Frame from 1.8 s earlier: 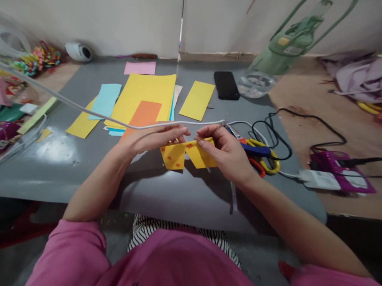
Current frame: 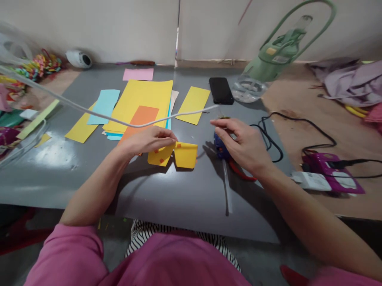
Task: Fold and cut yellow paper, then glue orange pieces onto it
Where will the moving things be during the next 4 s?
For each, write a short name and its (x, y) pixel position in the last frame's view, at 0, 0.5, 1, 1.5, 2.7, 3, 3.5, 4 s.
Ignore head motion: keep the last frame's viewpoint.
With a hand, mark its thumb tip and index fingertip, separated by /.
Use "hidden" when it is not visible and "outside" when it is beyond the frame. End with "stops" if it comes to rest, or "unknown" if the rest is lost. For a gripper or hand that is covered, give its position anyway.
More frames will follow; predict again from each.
folded yellow paper with orange dots: (173, 154) (167, 146) (175, 155) stops
blue hot glue gun: (221, 145) (224, 147) (220, 146) (249, 151) (224, 169) (222, 169) stops
left hand: (176, 142)/(174, 147) (170, 136)/(162, 139) (177, 146)/(171, 150) (178, 144)/(173, 146) (180, 141)/(176, 147) stops
right hand: (215, 129)/(207, 126) (219, 134)/(218, 143) (229, 154)/(224, 137) (232, 156)/(233, 139) (213, 176)/(214, 159) (212, 174)/(213, 158) (212, 175)/(213, 157) (211, 176)/(211, 160)

